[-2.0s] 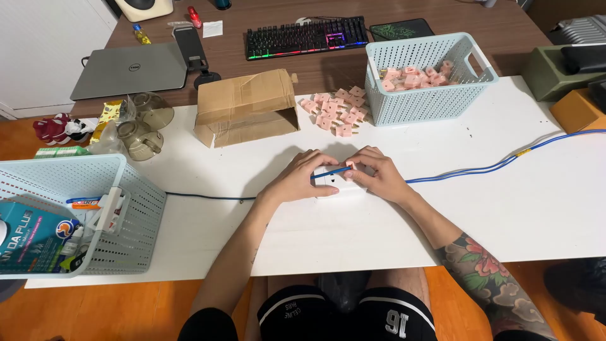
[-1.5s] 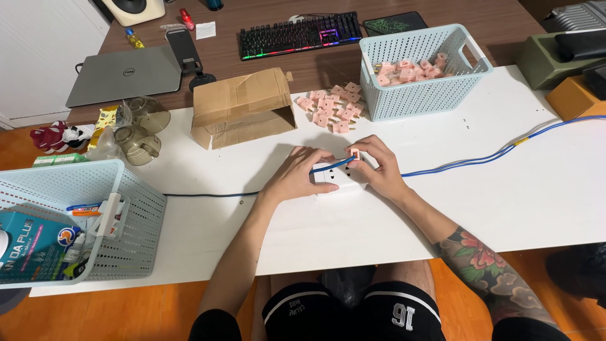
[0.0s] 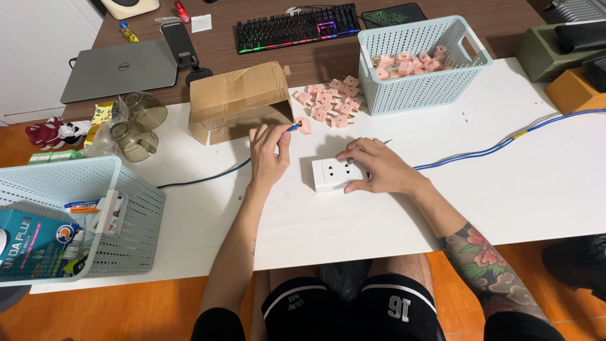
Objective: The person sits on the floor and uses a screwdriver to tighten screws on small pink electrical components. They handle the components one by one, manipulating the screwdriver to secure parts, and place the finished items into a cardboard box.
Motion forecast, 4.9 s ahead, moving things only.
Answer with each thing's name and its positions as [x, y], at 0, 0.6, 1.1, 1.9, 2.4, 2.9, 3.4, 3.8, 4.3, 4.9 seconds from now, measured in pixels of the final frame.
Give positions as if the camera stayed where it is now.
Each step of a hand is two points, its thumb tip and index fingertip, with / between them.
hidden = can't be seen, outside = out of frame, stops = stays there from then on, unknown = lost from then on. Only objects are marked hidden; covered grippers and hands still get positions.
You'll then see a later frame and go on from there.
white power socket block: [339, 173] [360, 139] [365, 126] stops
pink two-pin plug: [304, 125] [296, 126] [315, 132] [325, 151] [323, 159] [324, 159] [332, 170] stops
blue plug cable: [218, 176] [215, 172] [217, 167] [219, 168] [222, 161] [221, 164] [227, 177] [226, 177] stops
clear-handled screwdriver: [365, 154] [385, 135] [350, 149] [349, 154] [345, 154] [361, 129] [342, 145] [339, 148] stops
left hand: [288, 133]/[295, 128] [280, 131]/[287, 131] [296, 138]/[305, 140] [307, 157]/[313, 149] [321, 163]/[323, 154] [324, 170]/[328, 153] [335, 178]/[329, 169] stops
right hand: [343, 192]/[338, 156] [362, 153]/[364, 130] [324, 161]/[322, 123] [330, 156]/[330, 148] [324, 165]/[325, 150] [347, 135]/[360, 100] [340, 149]/[336, 130] [342, 150]/[330, 133] [341, 151]/[329, 135] [333, 156]/[330, 143]

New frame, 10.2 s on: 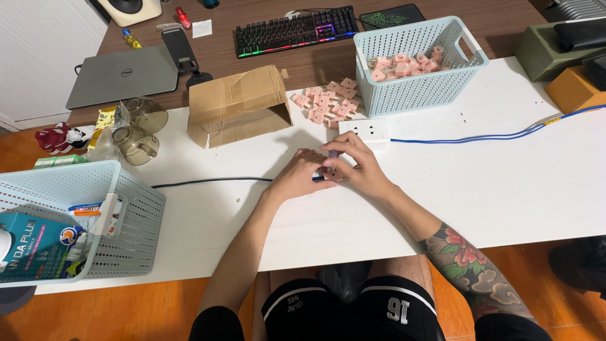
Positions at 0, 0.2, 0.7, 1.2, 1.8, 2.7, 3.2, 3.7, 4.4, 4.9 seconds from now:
pink two-pin plug: [332, 174] [333, 174] [333, 175] [332, 175] [333, 176] [333, 175] [332, 175] [333, 169] [293, 143] [295, 144]
clear-handled screwdriver: [333, 157] [335, 156] [332, 158] [333, 158] [332, 158] [333, 156] [332, 156] [361, 130] [351, 177] [337, 178]
left hand: [337, 185]/[327, 175] [336, 187]/[326, 176] [337, 186]/[327, 175] [337, 185]/[327, 175] [337, 185]/[328, 174] [336, 185]/[328, 175] [336, 186]/[329, 174] [329, 167]/[330, 168] [280, 135]/[288, 130] [282, 135]/[289, 132]
right hand: [328, 160]/[324, 146] [338, 153]/[325, 143] [330, 159]/[322, 145] [329, 160]/[322, 146] [327, 161]/[319, 145] [334, 157]/[326, 139] [328, 162]/[323, 140] [363, 128]/[370, 106] [340, 182]/[333, 180] [331, 180]/[320, 171]

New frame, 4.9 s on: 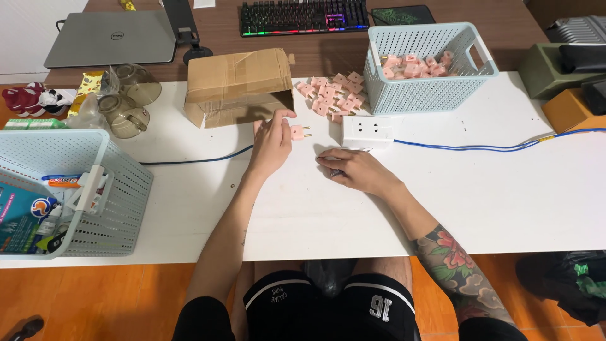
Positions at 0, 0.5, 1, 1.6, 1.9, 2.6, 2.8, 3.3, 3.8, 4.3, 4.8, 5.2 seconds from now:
pink two-pin plug: [297, 133] [319, 153] [327, 165] [328, 169] stops
clear-handled screwdriver: [338, 172] [340, 161] [343, 165] [362, 155] [362, 155] [355, 134] [350, 138] [343, 145] [341, 146] [337, 151] stops
left hand: [285, 122]/[293, 119] [310, 143]/[319, 138] [328, 177]/[331, 151] [322, 180]/[324, 155] [330, 180]/[331, 166] [306, 158]/[310, 145] [306, 159]/[310, 140] [323, 179]/[325, 171] [324, 181]/[327, 172] stops
right hand: [332, 174]/[321, 163] [324, 166]/[324, 146] [331, 176]/[329, 158] [342, 164]/[343, 147] [347, 160]/[346, 147] [350, 136]/[352, 118] [343, 140]/[345, 120] [336, 148]/[336, 129] [332, 153]/[337, 126] [335, 152]/[330, 138] [332, 159]/[330, 143] [335, 155]/[332, 141]

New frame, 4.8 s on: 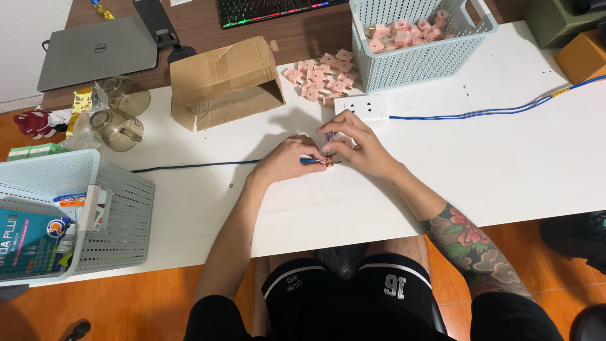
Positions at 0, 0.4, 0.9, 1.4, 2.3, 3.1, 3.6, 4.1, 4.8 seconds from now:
right hand: [325, 148]/[320, 132] [328, 143]/[322, 129] [326, 139]/[320, 122] [331, 135]/[324, 113] [330, 140]/[328, 118] [329, 142]/[328, 118] stops

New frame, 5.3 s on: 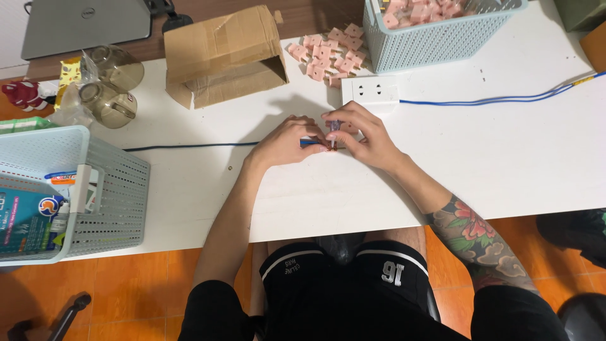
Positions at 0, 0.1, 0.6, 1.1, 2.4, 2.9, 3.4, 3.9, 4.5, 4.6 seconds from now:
clear-handled screwdriver: [334, 131] [334, 131] [334, 131] [334, 131] [335, 130] [353, 109] [343, 140] stops
right hand: [328, 135]/[324, 117] [326, 140]/[325, 121] [335, 131]/[326, 117] [328, 136]/[325, 119] [331, 132]/[324, 117] [350, 113]/[339, 101] [330, 145]/[337, 144] stops

